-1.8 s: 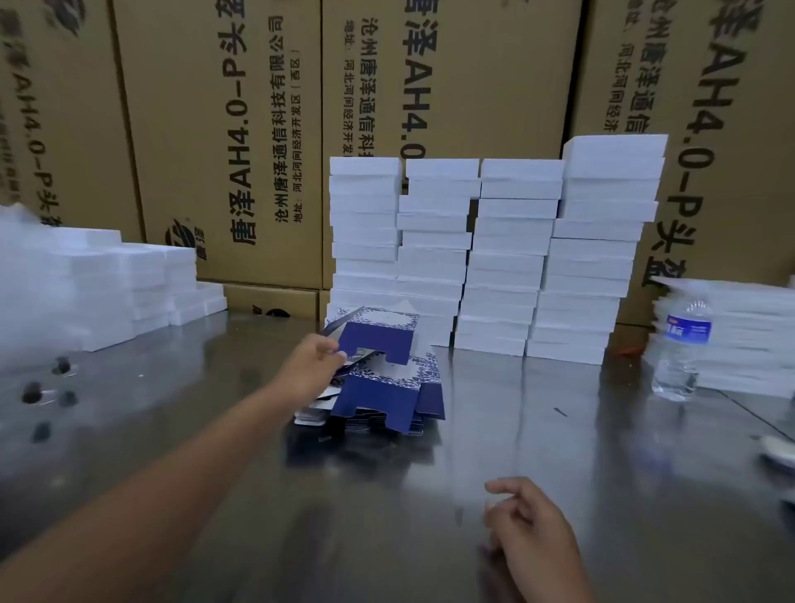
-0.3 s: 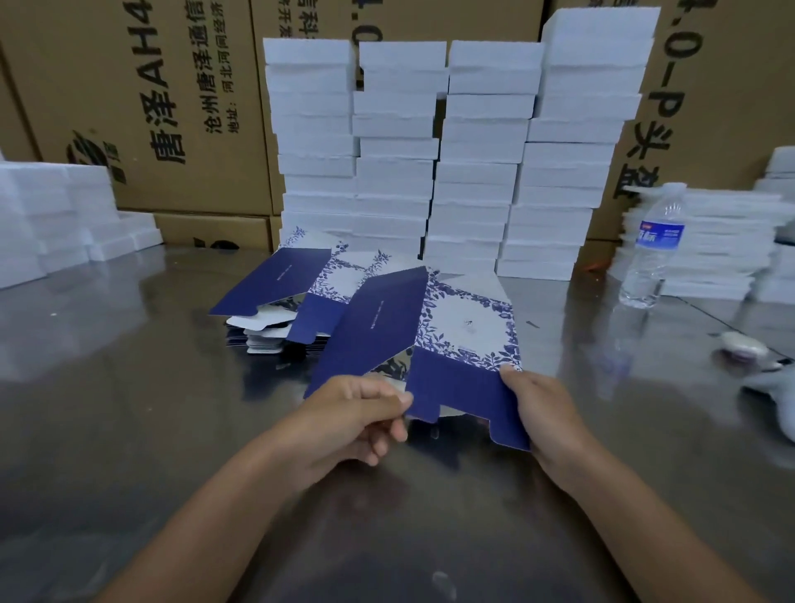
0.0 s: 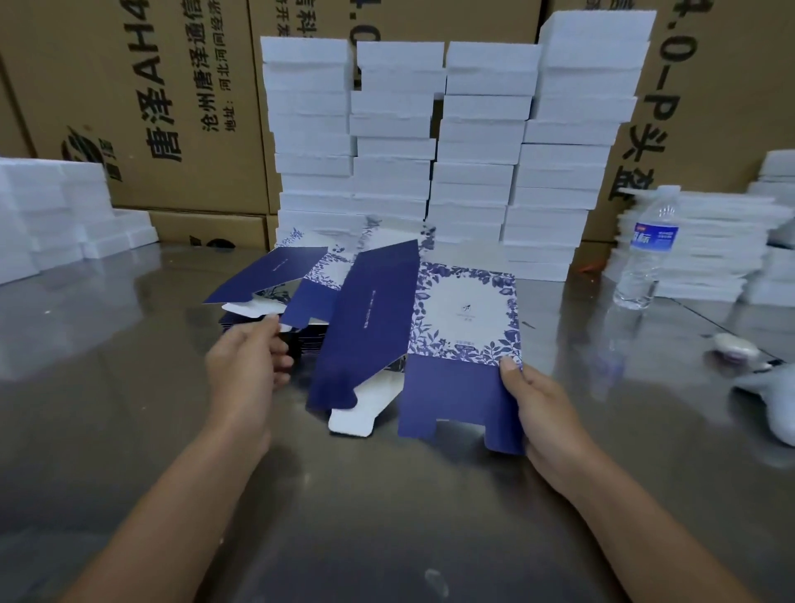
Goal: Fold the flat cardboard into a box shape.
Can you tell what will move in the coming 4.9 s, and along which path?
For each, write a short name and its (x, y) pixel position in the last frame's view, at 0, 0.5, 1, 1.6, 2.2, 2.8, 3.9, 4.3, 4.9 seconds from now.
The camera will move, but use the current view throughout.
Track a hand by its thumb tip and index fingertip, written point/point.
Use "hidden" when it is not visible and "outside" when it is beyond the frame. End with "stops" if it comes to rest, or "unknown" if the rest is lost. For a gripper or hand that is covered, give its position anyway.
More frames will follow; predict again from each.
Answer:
blue and white floral cardboard box: (412, 333) (401, 332) (408, 337) (399, 367) (394, 387) (399, 429) (426, 379) (463, 402) (427, 411)
left hand: (275, 314)/(285, 329) (302, 339)/(327, 363) (301, 331)/(331, 354) (292, 335)/(306, 367) (291, 335)/(319, 351) (304, 341)/(317, 369) (361, 357)/(398, 360) (378, 369)/(387, 368) (344, 350)/(334, 338)
right hand: (498, 357)/(470, 370) (497, 356)/(469, 366) (504, 358)/(472, 373) (500, 360)/(474, 377) (494, 363)/(472, 385) (503, 358)/(495, 391) (489, 377)/(481, 397) unknown

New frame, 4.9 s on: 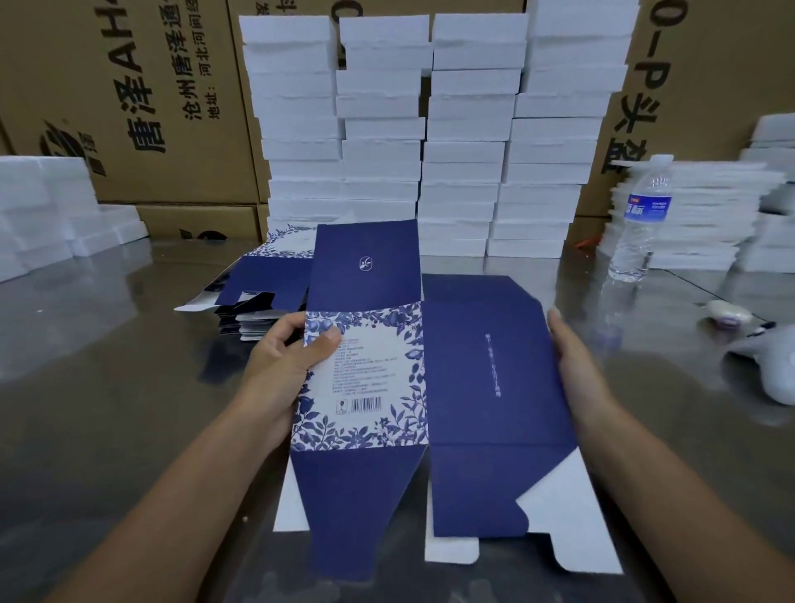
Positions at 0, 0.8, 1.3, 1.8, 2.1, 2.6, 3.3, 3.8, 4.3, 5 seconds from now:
blue and white floral cardboard box: (427, 388) (419, 400) (420, 394) (422, 372) (423, 359) (417, 341) (409, 319) (430, 305) (415, 308) (430, 316)
left hand: (342, 331)/(332, 321) (308, 325)/(312, 348) (306, 316)/(317, 344) (303, 320)/(310, 357) (306, 315)/(319, 332) (304, 316)/(325, 338) (302, 316)/(329, 335) (317, 322)/(331, 351) (296, 312)/(327, 327) (368, 325)/(372, 289)
right hand: (536, 306)/(500, 323) (511, 332)/(504, 370) (514, 330)/(512, 376) (520, 323)/(514, 364) (519, 326)/(515, 370) (515, 325)/(492, 362) (509, 328)/(497, 372) (525, 326)/(515, 367) (509, 331)/(507, 379) (462, 362)/(497, 298)

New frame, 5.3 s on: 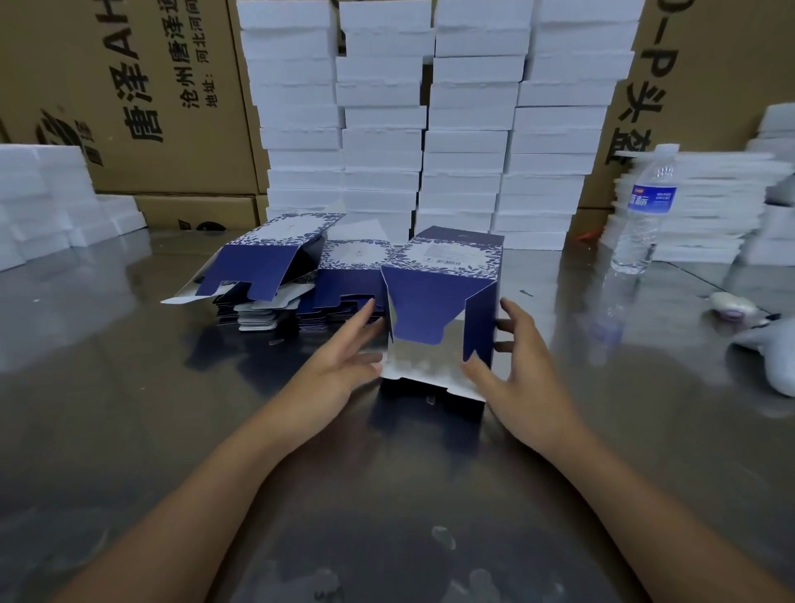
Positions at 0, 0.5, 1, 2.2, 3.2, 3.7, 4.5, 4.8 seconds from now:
blue and white floral cardboard box: (442, 308) (428, 300) (432, 303) (439, 279) (452, 250) (454, 275) (447, 278) (457, 292)
left hand: (379, 365)/(377, 295) (390, 361)/(378, 305) (388, 320)/(398, 316) (413, 325)/(396, 315) (452, 331)/(446, 355) (455, 329)/(452, 361) (409, 322)/(402, 354) (400, 309)/(384, 349)
right hand: (459, 357)/(492, 294) (491, 320)/(489, 357) (512, 313)/(519, 356) (495, 318)/(502, 363) (456, 330)/(480, 388) (465, 320)/(486, 378) (492, 315)/(498, 368) (495, 322)/(515, 293)

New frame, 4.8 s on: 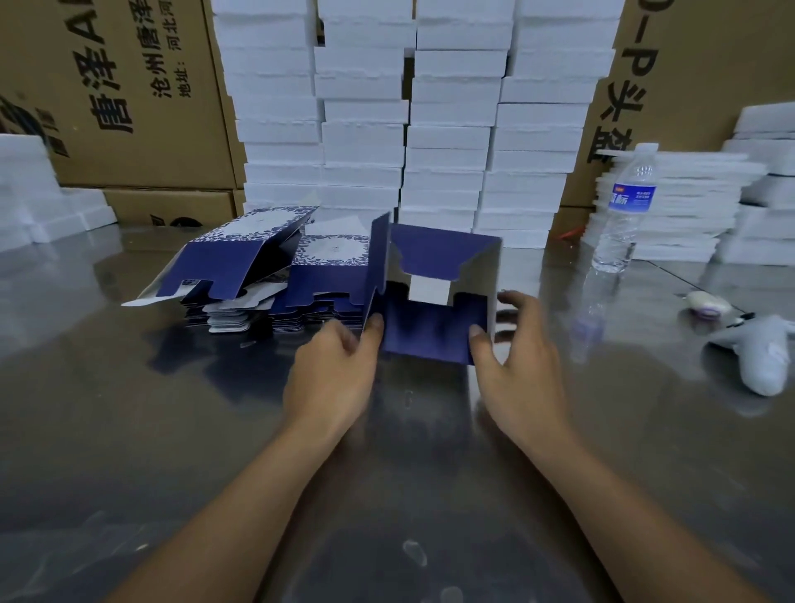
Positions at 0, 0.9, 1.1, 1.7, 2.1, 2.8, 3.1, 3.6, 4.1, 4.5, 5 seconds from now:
blue and white floral cardboard box: (435, 292) (418, 317) (429, 318) (430, 314) (429, 314) (413, 306) (415, 304) (432, 321) (447, 326) stops
left hand: (375, 309)/(359, 351) (369, 281)/(371, 287) (389, 280)/(388, 281) (390, 289)/(387, 279) (384, 293)/(387, 278) (348, 259)/(359, 280) (334, 259)/(354, 276) (364, 281)/(374, 283) (396, 297)/(386, 282) (395, 305)/(362, 344) (402, 319)/(369, 353)
right hand: (473, 323)/(494, 293) (460, 312)/(488, 312) (479, 312)/(496, 351) (470, 326)/(486, 370) (459, 344)/(489, 386) (462, 341)/(497, 383) (464, 345)/(498, 388) (448, 336)/(472, 273) (495, 276)/(497, 305) (497, 284)/(494, 321) (491, 288)/(475, 301)

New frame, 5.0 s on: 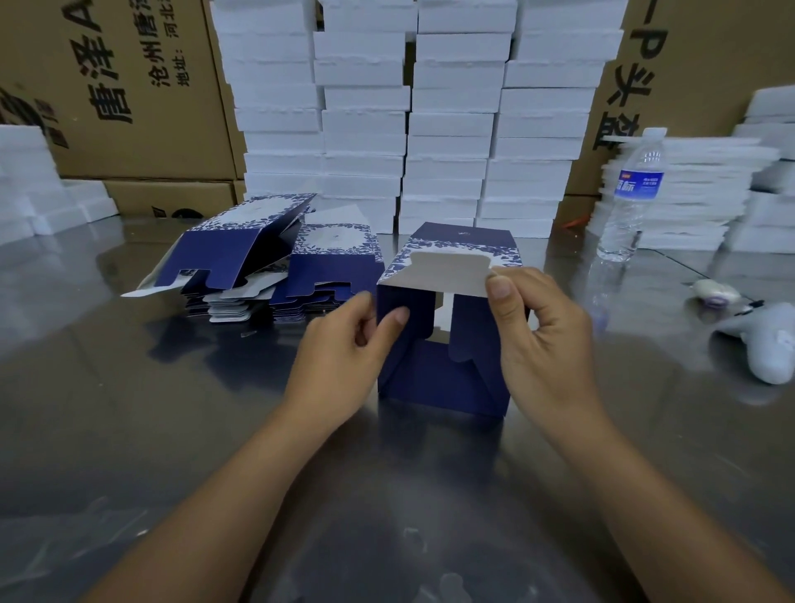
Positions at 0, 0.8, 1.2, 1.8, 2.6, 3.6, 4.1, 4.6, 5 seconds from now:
blue and white floral cardboard box: (447, 316) (450, 314) (450, 313) (453, 314) (454, 314) (430, 324) (432, 324) (429, 318) (428, 318)
left hand: (403, 306)/(369, 341) (401, 338)/(379, 372) (397, 357)/(387, 377) (393, 367)/(395, 368) (432, 323)/(406, 245) (417, 299)/(423, 289) (411, 299)/(414, 288) (394, 288)/(394, 291) (383, 285)/(385, 291)
right hand: (492, 273)/(476, 287) (485, 273)/(473, 284) (486, 273)/(474, 284) (502, 269)/(474, 282) (449, 313)/(480, 271) (452, 299)/(447, 290) (463, 293)/(460, 293) (481, 287)/(477, 281) (480, 287)/(480, 288)

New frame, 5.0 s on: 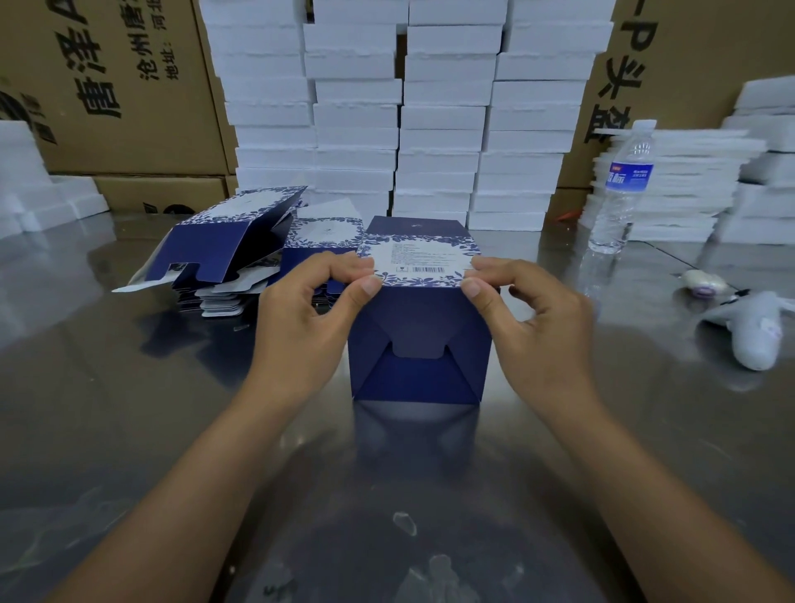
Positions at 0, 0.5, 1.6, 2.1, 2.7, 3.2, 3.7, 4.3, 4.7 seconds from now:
blue and white floral cardboard box: (417, 308) (419, 306) (418, 306) (421, 309) (391, 283) (409, 272) (485, 227) (410, 239) (419, 233)
left hand: (372, 276)/(374, 283) (362, 268)/(374, 268) (391, 307)/(357, 234) (367, 275)/(355, 232) (298, 268)/(336, 265) (312, 271)/(344, 262) (323, 245)/(321, 234) (450, 370)/(359, 190) (438, 347)/(384, 201)
right hand: (468, 278)/(469, 279) (501, 262)/(464, 258) (439, 309)/(466, 253) (502, 268)/(483, 246) (473, 279)/(461, 292) (496, 270)/(499, 280) (511, 243)/(536, 253) (423, 327)/(446, 321) (459, 343)/(426, 353)

